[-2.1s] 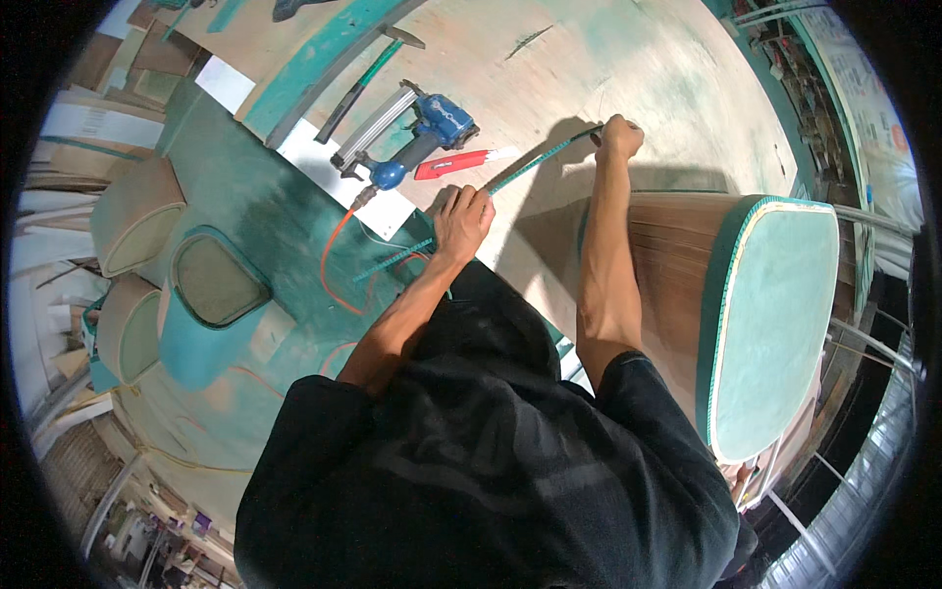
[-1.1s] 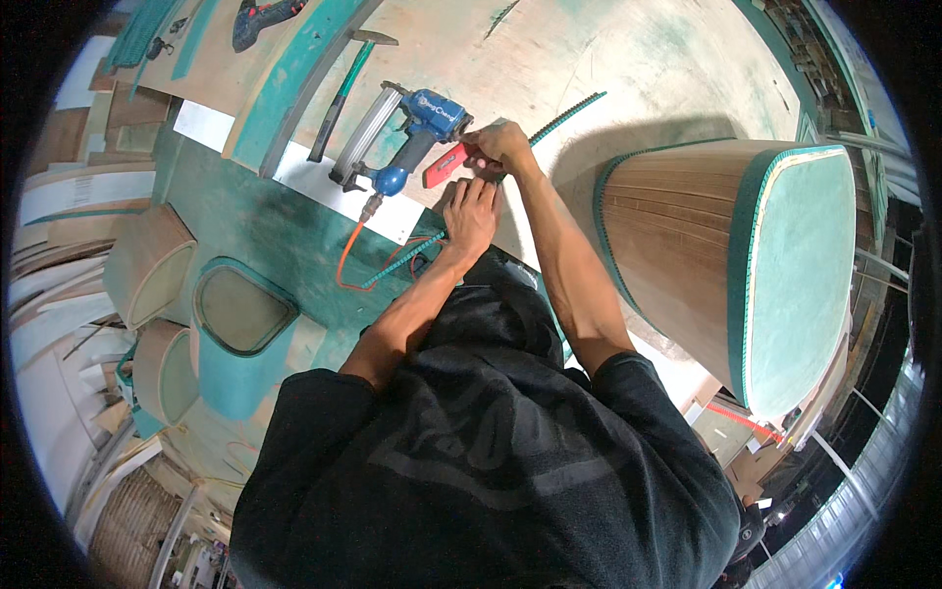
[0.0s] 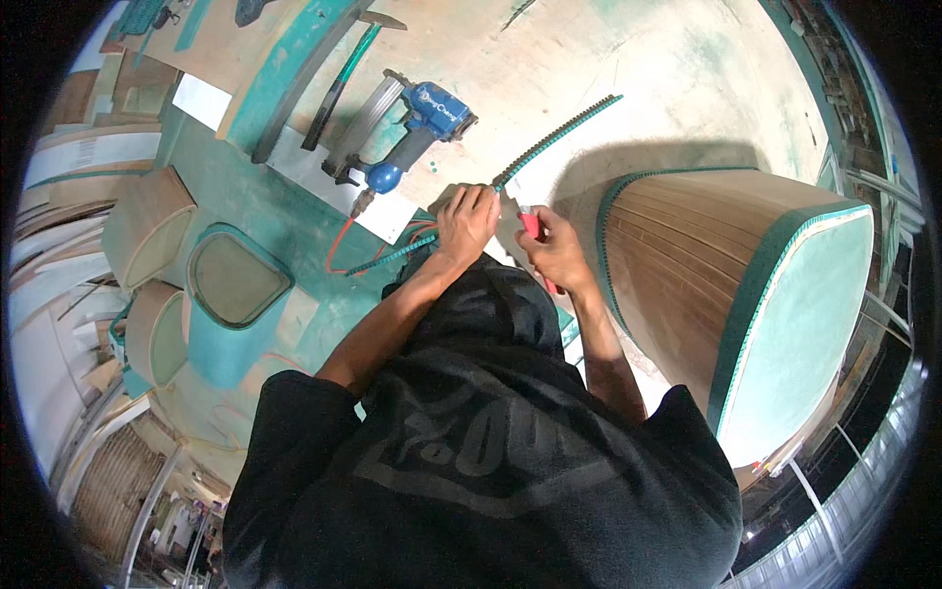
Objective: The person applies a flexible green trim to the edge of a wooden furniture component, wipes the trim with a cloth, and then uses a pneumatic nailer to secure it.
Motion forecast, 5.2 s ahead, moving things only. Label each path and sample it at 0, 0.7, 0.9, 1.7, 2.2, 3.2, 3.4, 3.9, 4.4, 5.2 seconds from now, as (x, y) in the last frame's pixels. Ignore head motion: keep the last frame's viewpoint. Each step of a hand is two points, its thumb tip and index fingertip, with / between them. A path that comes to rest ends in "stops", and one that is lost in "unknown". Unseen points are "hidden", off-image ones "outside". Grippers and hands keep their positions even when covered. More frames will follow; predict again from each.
green kerfed trim strip: (512, 169) (507, 175) (508, 175) (510, 174) (509, 174) (510, 174) (510, 173) (514, 170) (569, 129) (569, 129)
green trim offcut: hidden hidden hidden hidden hidden hidden hidden hidden (397, 263) (456, 219)
red utility knife: (536, 236) (526, 226) (525, 222) (518, 219) (516, 216) (515, 213) (513, 213) (512, 213) (514, 208) (525, 218)
left hand: (495, 197)/(490, 194) (494, 199)/(490, 191) (493, 199)/(489, 191) (493, 201)/(490, 193) (492, 201)/(489, 194) (493, 200)/(491, 195) (493, 199)/(490, 193) (491, 197)/(489, 192) (495, 199)/(491, 192) (469, 209)/(464, 203)
right hand: (523, 232)/(525, 227) (518, 225)/(527, 222) (522, 227)/(526, 220) (517, 220)/(522, 220) (518, 220)/(521, 216) (512, 214)/(517, 212) (515, 220)/(516, 209) (511, 215)/(522, 216) (512, 211)/(523, 209) (516, 217)/(521, 219)

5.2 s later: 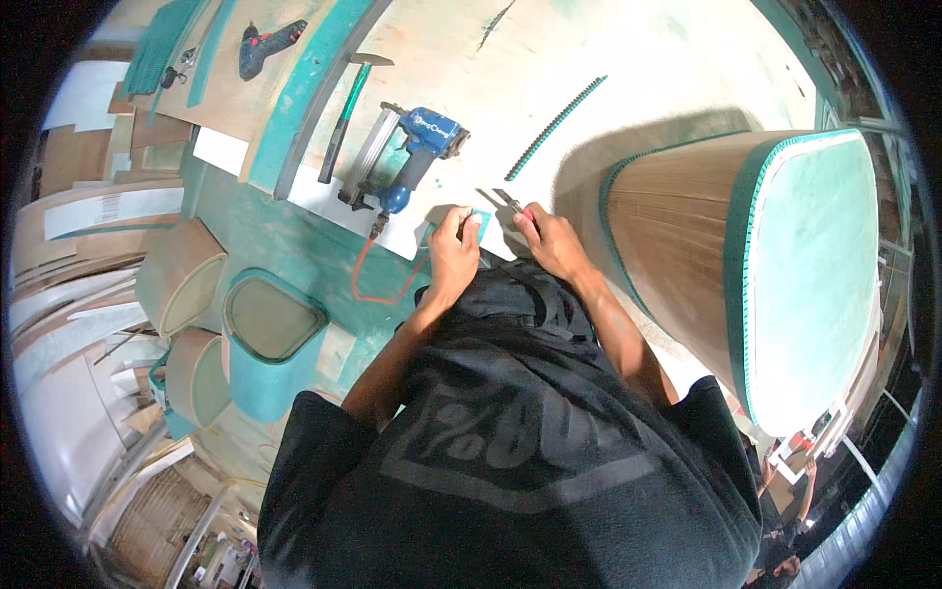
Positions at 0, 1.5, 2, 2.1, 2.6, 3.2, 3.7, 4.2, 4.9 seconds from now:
green kerfed trim strip: (553, 127) (576, 133) (540, 153) (524, 164) (490, 266) (554, 355) (686, 407) (761, 388) (757, 382)
green trim offcut: (468, 231) (493, 148) stops
red utility knife: (527, 216) (572, 189) (561, 228) (561, 231) (566, 141) (568, 177) stops
left hand: (475, 217)/(471, 213) (541, 104)/(536, 100) (529, 183)/(531, 170) (513, 184)/(520, 170) (477, 293)/(485, 266) (574, 425)/(581, 415) (683, 416)/(687, 401) (731, 390)/(723, 372) (731, 399)/(718, 383)
right hand: (520, 218)/(527, 221) (572, 146)/(575, 150) (584, 174)/(570, 186) (575, 186)/(568, 193) (557, 149)/(566, 135) (565, 348)/(535, 329) (707, 436)/(704, 423) (779, 424)/(788, 415) (784, 413)/(793, 407)

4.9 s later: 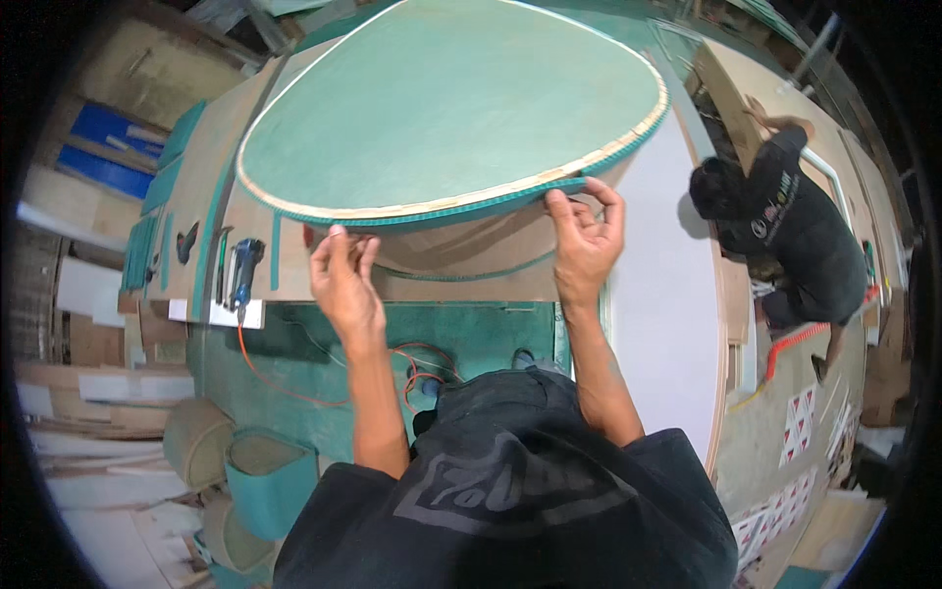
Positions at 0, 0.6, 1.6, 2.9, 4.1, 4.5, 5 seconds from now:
green kerfed trim strip: (462, 211) (451, 209) (472, 209) (506, 136) stops
left hand: (335, 230)/(339, 235) (336, 222)/(350, 223) (354, 213)/(361, 223) (308, 169)/(302, 167) (382, 201)/(345, 204) (380, 211)/(339, 219) (415, 181)/(358, 182)
right hand: (554, 198)/(578, 183) (571, 175)/(575, 184) (591, 170)/(584, 177) (678, 143)/(663, 151) (622, 123)/(620, 129) (565, 138)/(559, 140) (602, 121)/(589, 123)

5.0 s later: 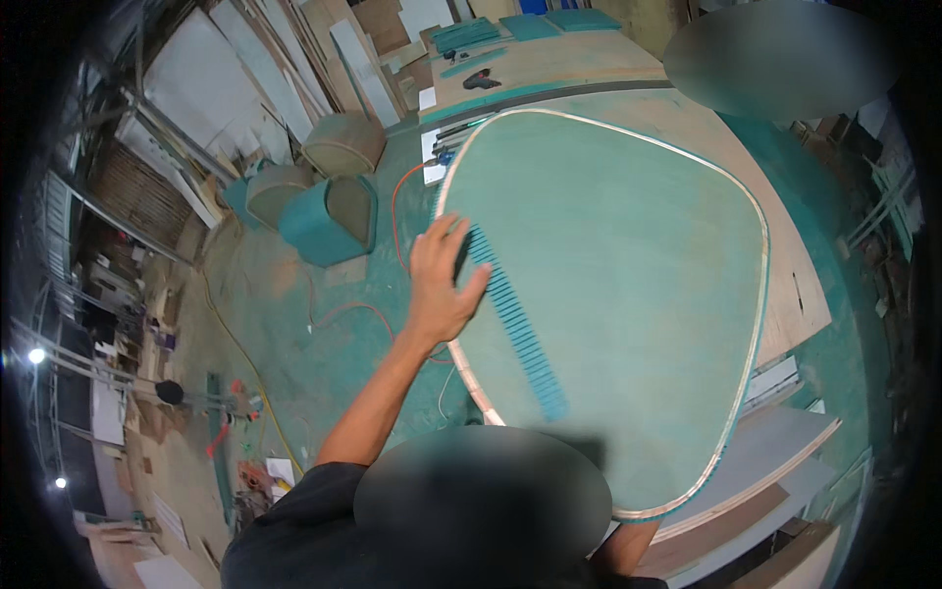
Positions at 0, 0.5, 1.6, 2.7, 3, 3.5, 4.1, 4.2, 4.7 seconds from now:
left hand: (483, 267)/(462, 225) (507, 250)/(498, 213) (701, 244)/(729, 209) (754, 287)/(781, 257) (745, 311)/(773, 284) (752, 305)/(787, 276) (740, 330)/(774, 297) (744, 336)/(773, 315) (737, 314)/(751, 303)
right hand: (698, 430)/(697, 417) (685, 423)/(693, 413) (705, 441)/(704, 410) (706, 408)/(701, 383) (723, 428)/(726, 408) (706, 418)/(709, 380) (688, 437)/(677, 399) (691, 458)/(686, 420) outside

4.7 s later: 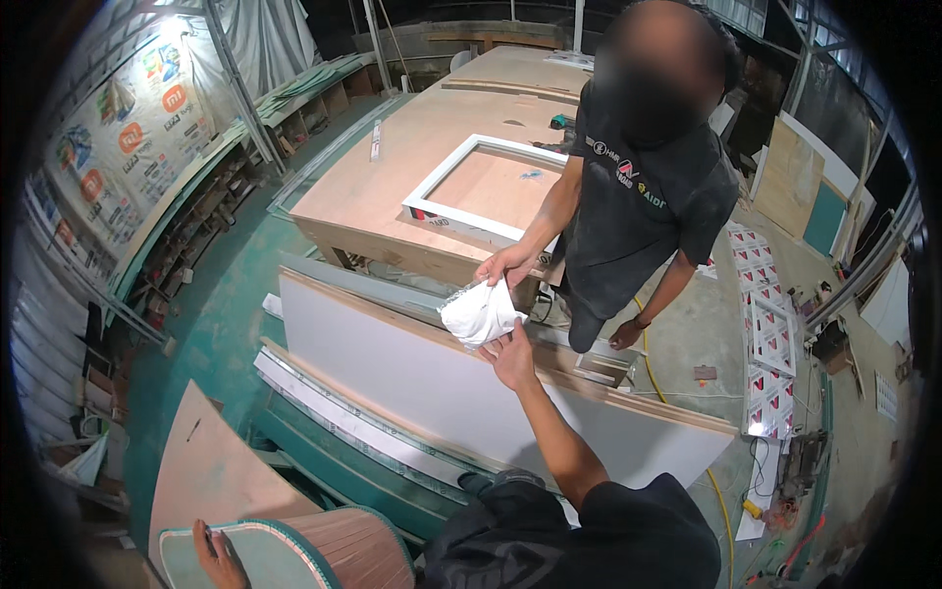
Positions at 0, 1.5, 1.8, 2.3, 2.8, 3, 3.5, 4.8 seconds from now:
white plastic glue bag: (481, 312) outside outside outside outside outside outside outside
left hand: (211, 538)/(202, 525) outside outside outside outside outside outside outside
right hand: (517, 320)/(499, 316) outside/(443, 567) outside/(442, 568) outside outside outside outside outside

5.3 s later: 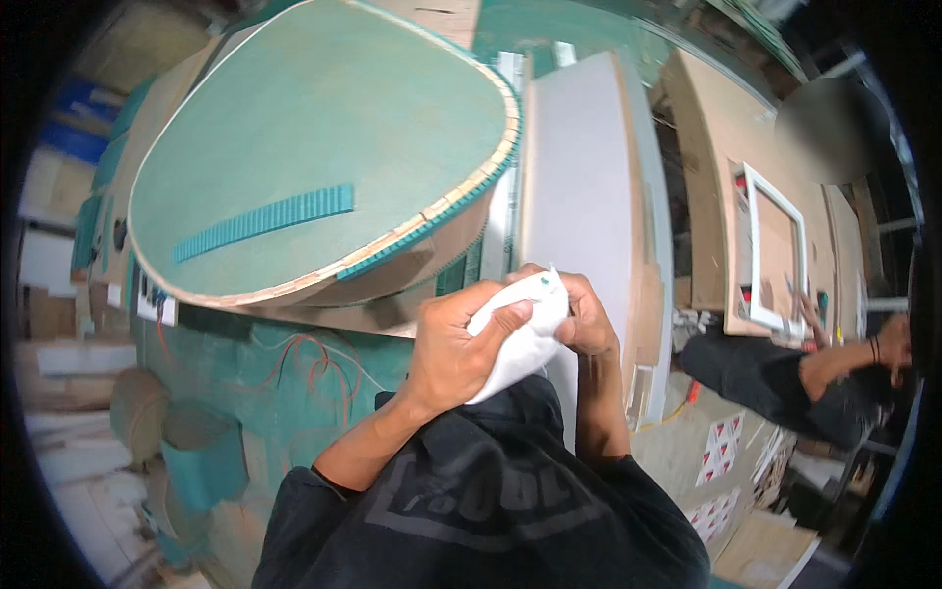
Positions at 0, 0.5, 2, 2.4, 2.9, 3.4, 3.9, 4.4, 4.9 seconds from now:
green kerfed trim strip: (265, 219) (265, 219) (276, 214) (281, 212) (281, 214) (280, 216) (273, 215) (257, 202) (259, 199)
white plastic glue bag: (521, 328) (421, 292) (233, 178) (312, 156) (390, 146) (413, 149) (393, 56) (387, 64) (387, 64)
left hand: (523, 308)/(525, 303) (273, 299)/(260, 271) (189, 255)/(173, 222) (187, 258)/(174, 222) (186, 257)/(173, 222) (184, 257)/(172, 224) (169, 265)/(157, 234) (149, 230)/(150, 204) (154, 250)/(149, 220)
right hand: (550, 326)/(511, 277) (430, 261)/(399, 211) (236, 200)/(247, 187) (310, 183)/(319, 172) (382, 174)/(385, 165) (404, 166)/(409, 152) (366, 37)/(387, 19) (337, 183)/(374, 118) (351, 225)/(358, 154)

